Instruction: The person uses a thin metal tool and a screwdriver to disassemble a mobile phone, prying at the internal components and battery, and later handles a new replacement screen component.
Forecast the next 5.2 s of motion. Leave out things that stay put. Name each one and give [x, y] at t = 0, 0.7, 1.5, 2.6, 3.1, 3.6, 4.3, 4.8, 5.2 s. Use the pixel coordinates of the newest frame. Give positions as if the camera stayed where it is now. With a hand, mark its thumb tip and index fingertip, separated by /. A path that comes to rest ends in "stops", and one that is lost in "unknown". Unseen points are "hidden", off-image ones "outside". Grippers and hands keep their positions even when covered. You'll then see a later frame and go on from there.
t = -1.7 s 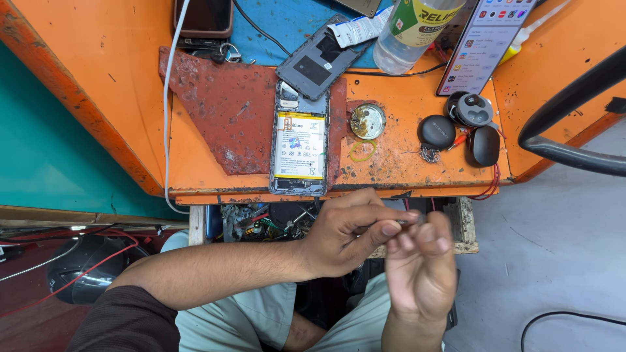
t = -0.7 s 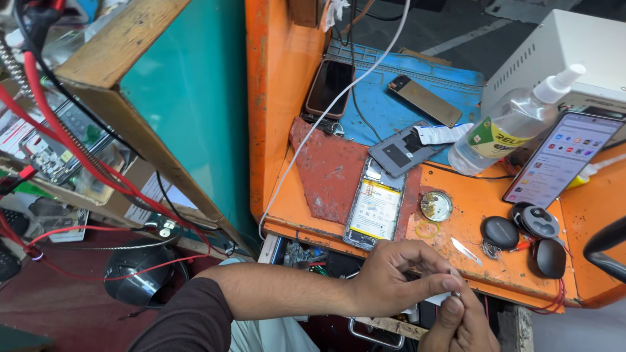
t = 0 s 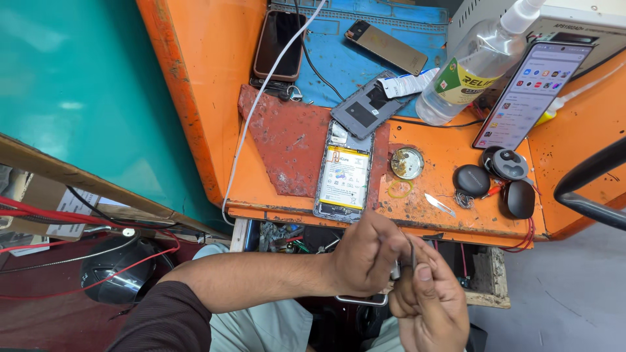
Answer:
curved metal tweezers: [412, 260] [481, 259] [379, 239] [384, 237] [382, 237] [382, 240] [372, 237] [382, 240] [376, 241]
left hand: [396, 239]/[394, 232] [419, 267]/[393, 262] [336, 234]/[367, 172] [339, 230]/[368, 160] [339, 229]/[367, 161] [337, 231]/[366, 161] [341, 231]/[367, 162] stops
right hand: [428, 267]/[407, 238] [488, 267]/[500, 258] [372, 236]/[376, 223] [372, 227]/[374, 224] [367, 227]/[367, 225] [366, 230]/[372, 225] [358, 227]/[360, 222] [368, 233]/[368, 217] [362, 235]/[365, 222]

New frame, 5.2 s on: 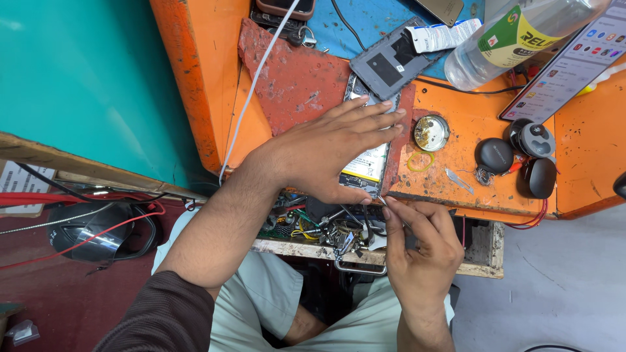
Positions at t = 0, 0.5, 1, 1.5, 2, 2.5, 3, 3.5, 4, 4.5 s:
curved metal tweezers: [404, 220] [399, 217] [401, 218] [397, 216] [403, 217] [404, 205] [405, 207] [406, 192] [405, 197] [407, 181]
left hand: [366, 201]/[400, 126] [367, 199]/[399, 124] [362, 199]/[398, 126] [362, 200]/[398, 122] [361, 204]/[395, 115] [361, 203]/[391, 111] [362, 203]/[386, 103] [362, 202]/[386, 104] [358, 205]/[390, 107] [357, 208]/[388, 108]
right hand: [387, 211]/[393, 197] [385, 209]/[388, 196] [386, 208]/[391, 195] [383, 209]/[385, 197] [388, 209]/[391, 193] [388, 199]/[391, 184] [392, 196]/[395, 184] [393, 178]/[396, 167] [392, 185]/[394, 174] [395, 165]/[399, 156]

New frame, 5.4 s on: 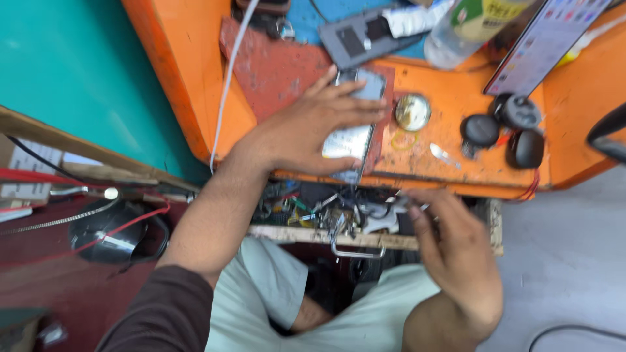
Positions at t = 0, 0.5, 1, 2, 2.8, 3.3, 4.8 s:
curved metal tweezers: [421, 208] [462, 225] [441, 229] [427, 232] [416, 226] [437, 194] [439, 138]
green-handled screwdriver: hidden [303, 208] [303, 208] [303, 208] [309, 207] [312, 207] [271, 206]
left hand: [351, 165]/[383, 115] [355, 155]/[372, 142] [363, 140]/[378, 139] [382, 151]/[381, 138] [301, 202]/[302, 189] [299, 214]/[301, 204] [246, 223]/[246, 205]
right hand: [412, 210]/[410, 195] [446, 219]/[447, 204] [429, 232]/[430, 216] [411, 237]/[414, 221] [398, 233]/[397, 222] [426, 212]/[427, 209] [360, 223]/[369, 207]

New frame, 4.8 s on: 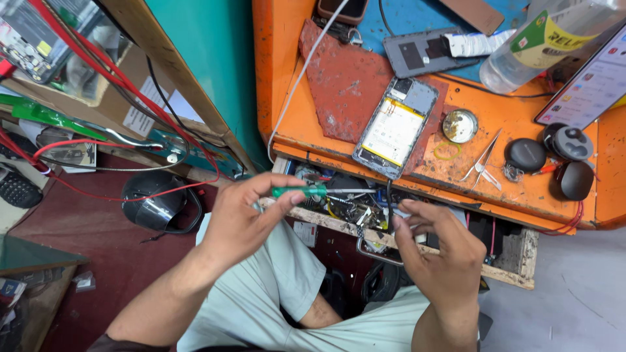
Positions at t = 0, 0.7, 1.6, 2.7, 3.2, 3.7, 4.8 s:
green-handled screwdriver: [318, 192] [458, 217] [418, 215] [426, 208] [407, 221] [339, 212] [343, 205]
wooden drawer with teal front: [127, 139] [127, 139] [127, 139] [127, 139] [127, 139] [127, 139] [106, 177]
left hand: [298, 198]/[299, 184] [433, 165]/[448, 116] [393, 184]/[426, 120] [398, 183]/[427, 119] [387, 177]/[428, 122] [248, 215]/[245, 208] [150, 197]/[136, 189]
right hand: [398, 218]/[410, 202] [439, 205]/[450, 195] [413, 217]/[418, 200] [421, 205]/[425, 189] [398, 231]/[398, 213] [329, 225]/[330, 215] [324, 216]/[332, 215]

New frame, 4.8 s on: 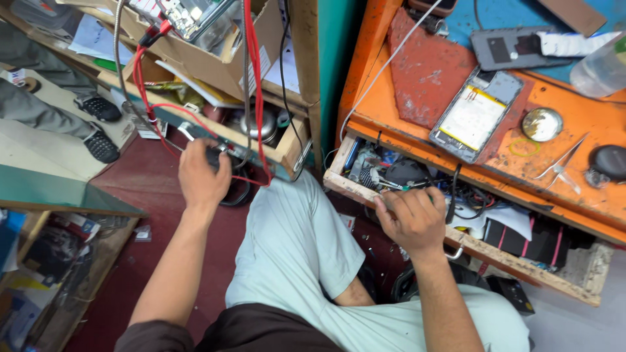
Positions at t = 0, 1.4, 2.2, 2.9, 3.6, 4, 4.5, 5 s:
opened smartphone with exposed battery: [476, 114] [476, 114] [476, 114] [476, 114] [479, 122] [475, 93] [445, 120] [476, 135]
wooden drawer with teal front: [196, 129] [240, 108] stops
white and yellow LCD packet: [201, 88] [213, 94] [154, 146] [220, 157] [494, 232] [484, 220] [475, 199] [475, 151]
left hand: [223, 155]/[215, 145] [217, 109]/[217, 97] [138, 137]/[146, 123] [186, 148]/[192, 131] [470, 173]/[465, 119] [444, 125]/[444, 105] [417, 142]/[427, 133] [422, 145]/[453, 125]
right hand: [378, 195]/[387, 195] [377, 195]/[386, 197] [371, 203]/[382, 206] [368, 219]/[384, 206] [512, 244]/[528, 224] [502, 227]/[509, 205] [491, 209]/[497, 194] [478, 171]/[506, 166]

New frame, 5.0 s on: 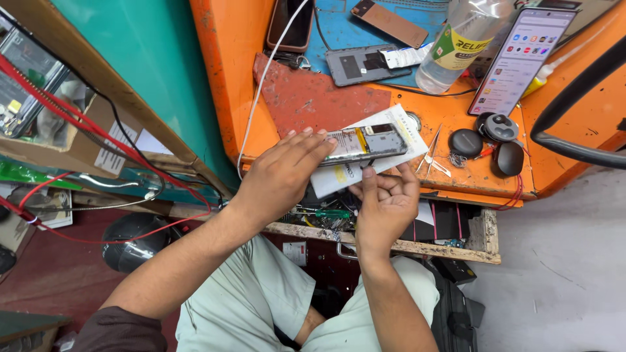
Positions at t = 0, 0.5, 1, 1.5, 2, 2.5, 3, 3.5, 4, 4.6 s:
opened smartphone with exposed battery: [350, 145] [354, 134] [355, 135] [358, 125] [362, 116] [363, 119] [361, 121] stops
curved metal tweezers: [430, 151] [430, 151] [430, 151] [430, 151] [467, 161] [430, 186] [421, 188] [406, 188] [399, 188] [417, 187]
white and yellow LCD packet: [364, 152] [363, 144] [358, 148] [362, 141] stops
left hand: [310, 164]/[329, 140] [322, 157]/[346, 132] [323, 160]/[351, 120] [322, 139]/[373, 97] [356, 160]/[392, 110] [365, 158]/[395, 106] [370, 159]/[396, 115] [369, 161]/[393, 117] [366, 160]/[391, 117] [361, 163]/[392, 117]
right hand: [368, 171]/[391, 160] [349, 164]/[356, 160] [372, 167]/[411, 147] [423, 151]/[445, 145] [454, 165]/[461, 153] [416, 174]/[431, 174] [407, 172]/[421, 179] [394, 173]/[406, 179] [388, 173]/[399, 179] [410, 185]/[412, 174]

